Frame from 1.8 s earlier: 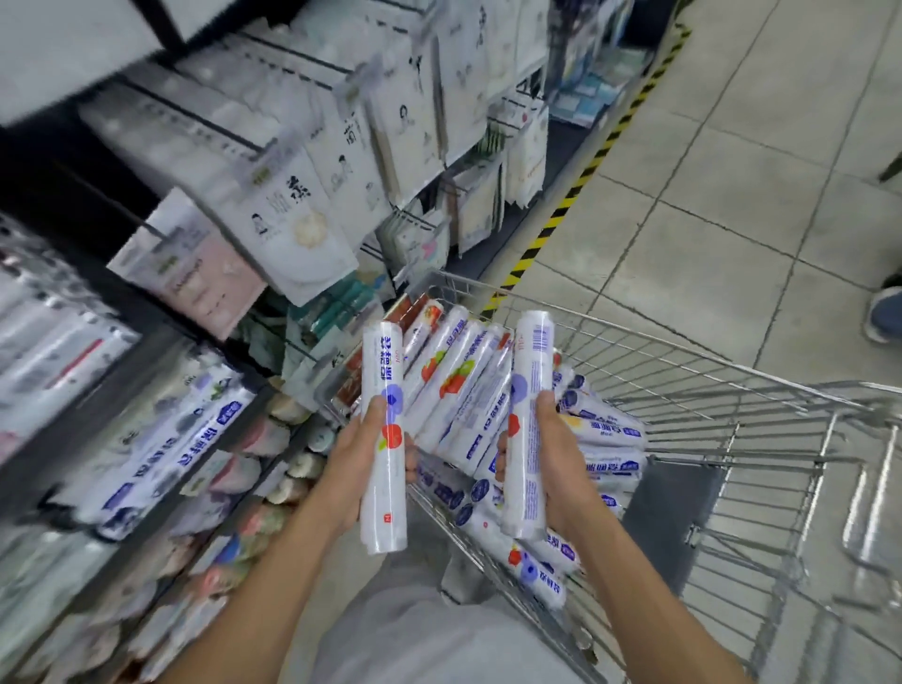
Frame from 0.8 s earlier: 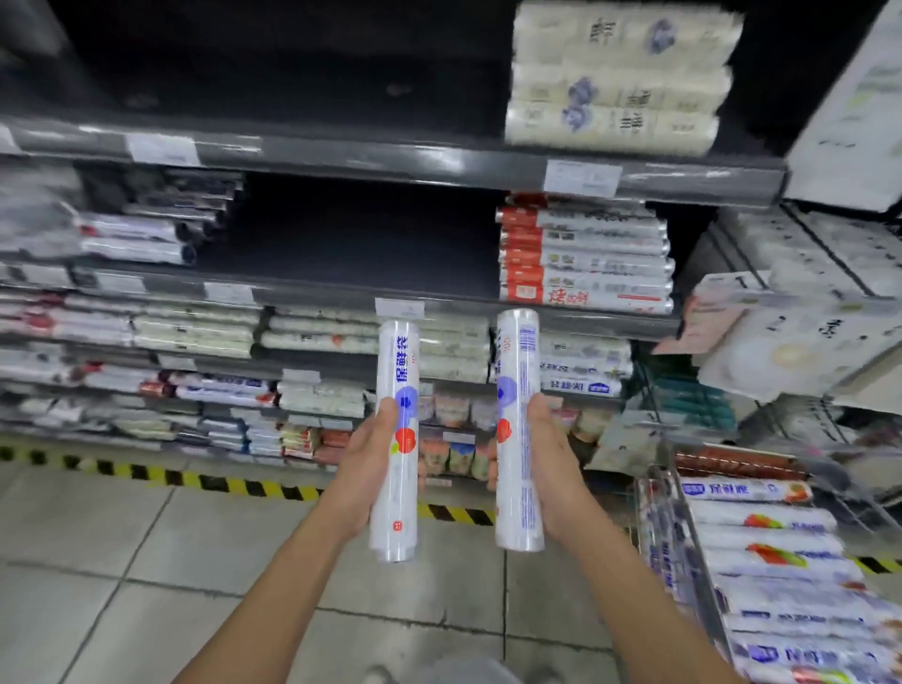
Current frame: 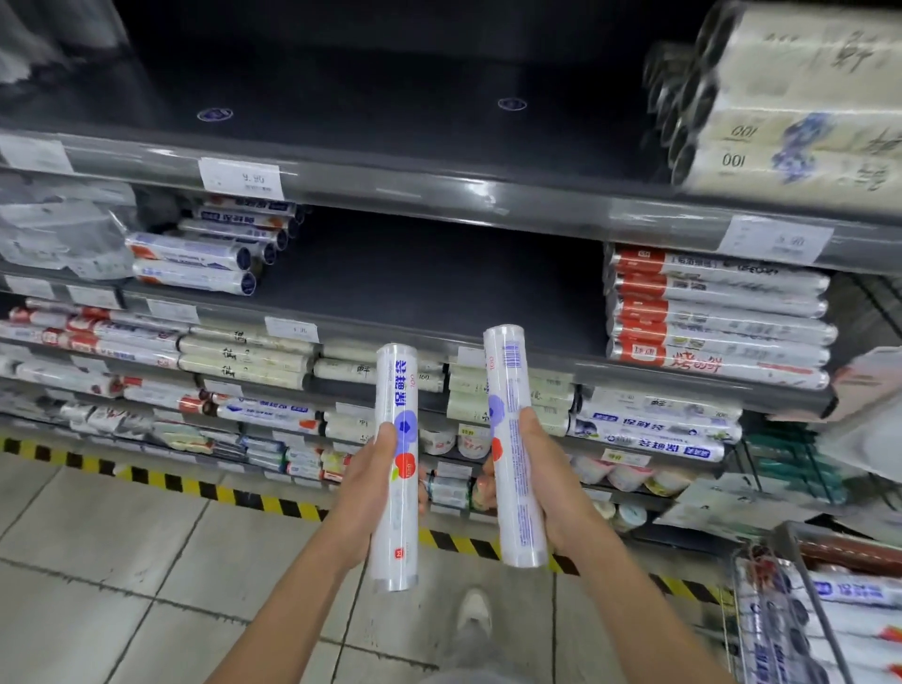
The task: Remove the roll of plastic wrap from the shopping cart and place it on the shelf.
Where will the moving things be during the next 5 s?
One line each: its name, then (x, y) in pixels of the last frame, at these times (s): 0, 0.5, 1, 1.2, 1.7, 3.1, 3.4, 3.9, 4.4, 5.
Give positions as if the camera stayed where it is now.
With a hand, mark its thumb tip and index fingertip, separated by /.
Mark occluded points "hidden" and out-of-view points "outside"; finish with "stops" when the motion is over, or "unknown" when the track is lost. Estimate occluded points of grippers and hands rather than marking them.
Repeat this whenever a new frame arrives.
white plastic wrap roll with berry print: (514, 446) (515, 389) (525, 324) (527, 331) (530, 331) (536, 288) (536, 288) (536, 288) (536, 288) hidden
white plastic wrap roll with berry print: (396, 465) (417, 394) (393, 373) (394, 374) (403, 375) (521, 332) (520, 329) (515, 324) (515, 324) hidden
left hand: (395, 424)/(414, 455) (422, 348)/(437, 382) (394, 329)/(411, 362) (395, 330)/(412, 358) (406, 332)/(419, 355) (429, 355)/(424, 323) (424, 342)/(422, 320) (440, 420)/(442, 425) (501, 588)/(502, 587) outside
right hand: (521, 405)/(489, 440) (520, 342)/(498, 372) (502, 317)/(515, 289) (504, 327)/(514, 300) (511, 325)/(516, 292) (520, 335)/(513, 305) (519, 330)/(522, 302) (516, 475)/(522, 478) outside outside

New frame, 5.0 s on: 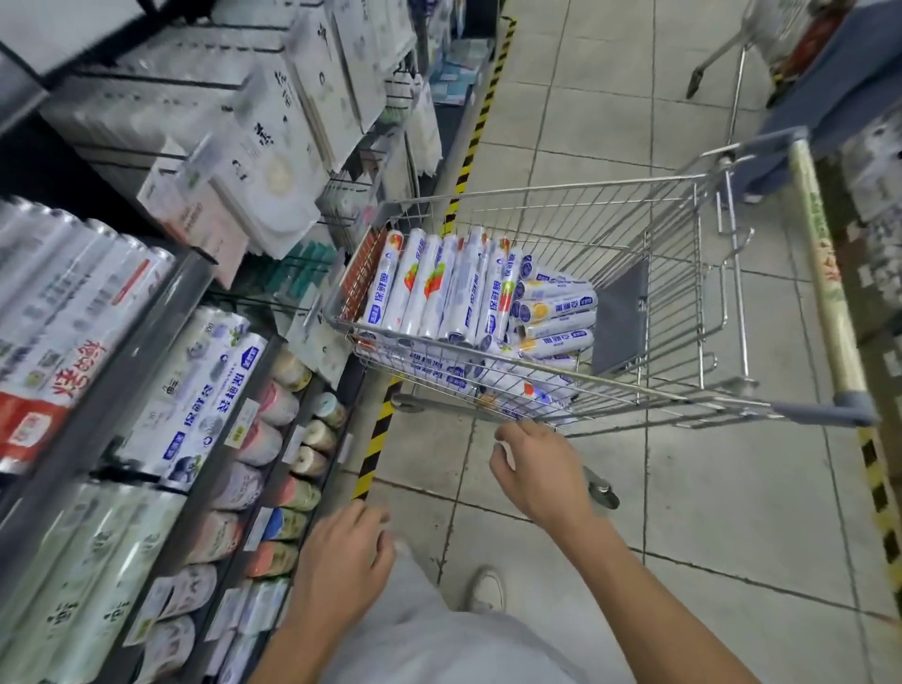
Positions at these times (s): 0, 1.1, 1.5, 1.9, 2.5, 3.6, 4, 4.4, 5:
white plastic wrap roll with blueberry label: hidden (516, 324) (512, 362) (508, 306) (450, 273) (410, 244) (399, 256) (378, 309) (252, 574)
white plastic wrap roll with berry print: hidden (508, 362) (508, 362) (508, 362) (508, 362) (484, 245) (466, 233) (439, 247) (296, 436)
left hand: (382, 541)/(385, 536) (457, 282)/(456, 287) (456, 322)/(454, 328) (467, 317)/(463, 307) (462, 265)/(461, 276) (426, 226)/(426, 248) (409, 231)/(415, 253) (379, 276)/(390, 297) (209, 557)/(273, 533)
right hand: (503, 449)/(508, 450) (527, 333)/(526, 336) (532, 374)/(521, 353) (510, 312)/(512, 301) (518, 329)/(516, 329) (478, 232)/(478, 227) (445, 215)/(449, 228) (415, 236)/(409, 248) (239, 414)/(260, 453)

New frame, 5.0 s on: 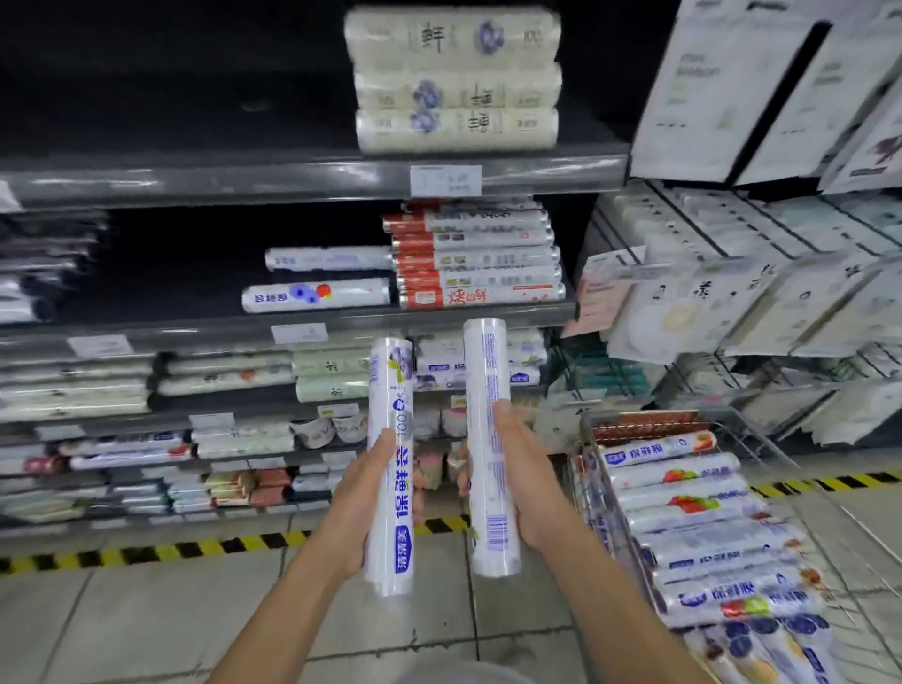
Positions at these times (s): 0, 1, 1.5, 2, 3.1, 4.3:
white plastic wrap roll with blueberry label: (390, 465) (226, 404) (235, 363) (209, 343) (252, 320) (313, 300)
white plastic wrap roll with berry print: (490, 447) (288, 365) (294, 308) (298, 289) (262, 248) (262, 248)
left hand: (398, 433)/(418, 465) (207, 369)/(254, 405) (220, 328)/(257, 362) (196, 311)/(232, 347) (236, 304)/(260, 309) (243, 341)/(229, 303)
right hand: (490, 401)/(466, 428) (297, 333)/(287, 365) (294, 301)/(298, 298) (293, 310)/(297, 282) (237, 314)/(243, 291) (315, 317)/(297, 284)

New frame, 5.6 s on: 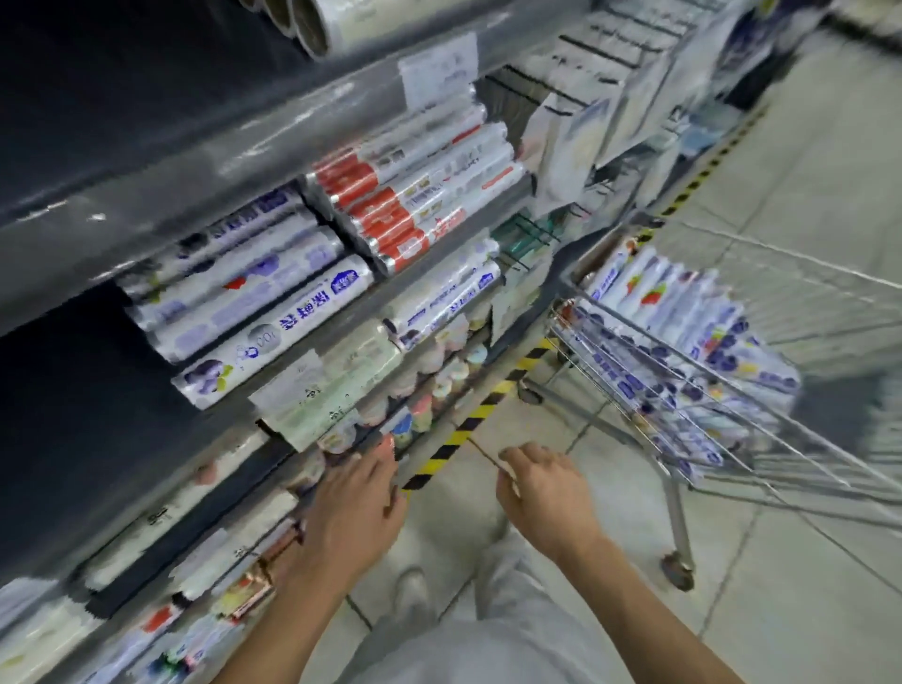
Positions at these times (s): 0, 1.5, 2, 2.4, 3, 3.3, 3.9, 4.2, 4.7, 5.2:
white plastic wrap roll with blueberry label: hidden (678, 414) (678, 414) (690, 418) (743, 319) (710, 286) (634, 270) (624, 272) (628, 259) (640, 288)
long plastic wrap roll with tomato print: hidden (674, 323) (674, 323) (674, 323) (674, 323) (674, 323) (677, 325) (679, 335) (712, 309) (723, 300)
left hand: (394, 492)/(390, 479) (695, 321)/(687, 325) (681, 326)/(674, 326) (668, 340)/(658, 343) (745, 337)/(726, 319) (733, 286)/(720, 286) (657, 260)/(646, 272) (646, 261)/(638, 273) (650, 238)/(642, 267) (655, 253)/(646, 282)
right hand: (508, 479)/(509, 473) (763, 355)/(759, 355) (719, 406)/(711, 402) (686, 405)/(674, 400) (758, 308)/(764, 303) (761, 283)/(754, 286) (674, 290)/(706, 291) (685, 303)/(698, 311) (732, 274)/(722, 277) (767, 246)/(720, 273)

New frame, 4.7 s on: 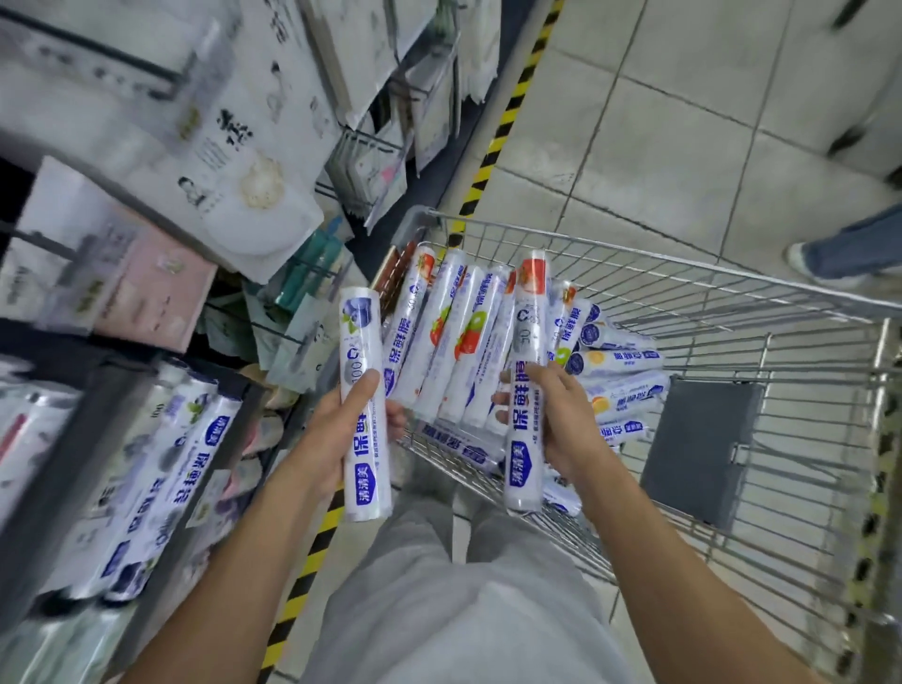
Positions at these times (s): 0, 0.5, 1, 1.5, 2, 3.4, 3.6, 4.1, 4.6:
white plastic wrap roll with blueberry label: (364, 403) (341, 547) outside outside outside outside outside outside outside
long plastic wrap roll with tomato print: (527, 381) (522, 421) (367, 651) outside outside outside outside outside outside
left hand: (379, 375)/(394, 398) (334, 514)/(357, 521) outside outside outside outside outside outside outside
right hand: (523, 371)/(515, 369) (535, 387)/(487, 422) outside outside outside outside outside outside outside

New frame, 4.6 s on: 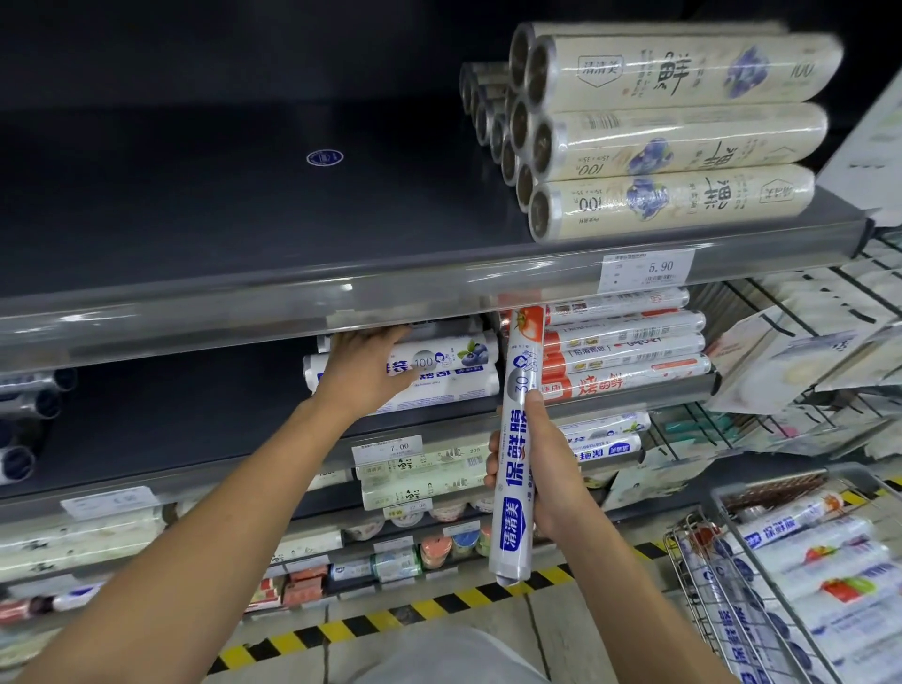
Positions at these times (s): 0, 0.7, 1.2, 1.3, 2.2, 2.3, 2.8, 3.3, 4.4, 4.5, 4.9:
white plastic wrap roll with blueberry label: (402, 362) (424, 358) (424, 358) (424, 358) (424, 358) (424, 358) (424, 358) (424, 358) hidden hidden hidden
long plastic wrap roll with tomato print: (519, 444) (272, 461) (172, 427) (173, 424) (169, 425) (162, 424) (159, 402) hidden hidden hidden hidden
left hand: (419, 369)/(409, 329) (170, 496)/(149, 470) (118, 517)/(108, 473) (119, 515)/(108, 472) (107, 502)/(98, 479) (89, 495)/(90, 478) (199, 572)/(210, 571) outside outside outside/(846, 681) outside
right hand: (526, 389)/(492, 429) (248, 420)/(262, 436) (164, 440)/(175, 400) (169, 440)/(174, 401) (176, 438)/(169, 398) (183, 441)/(172, 405) (311, 573)/(318, 573) outside outside outside outside

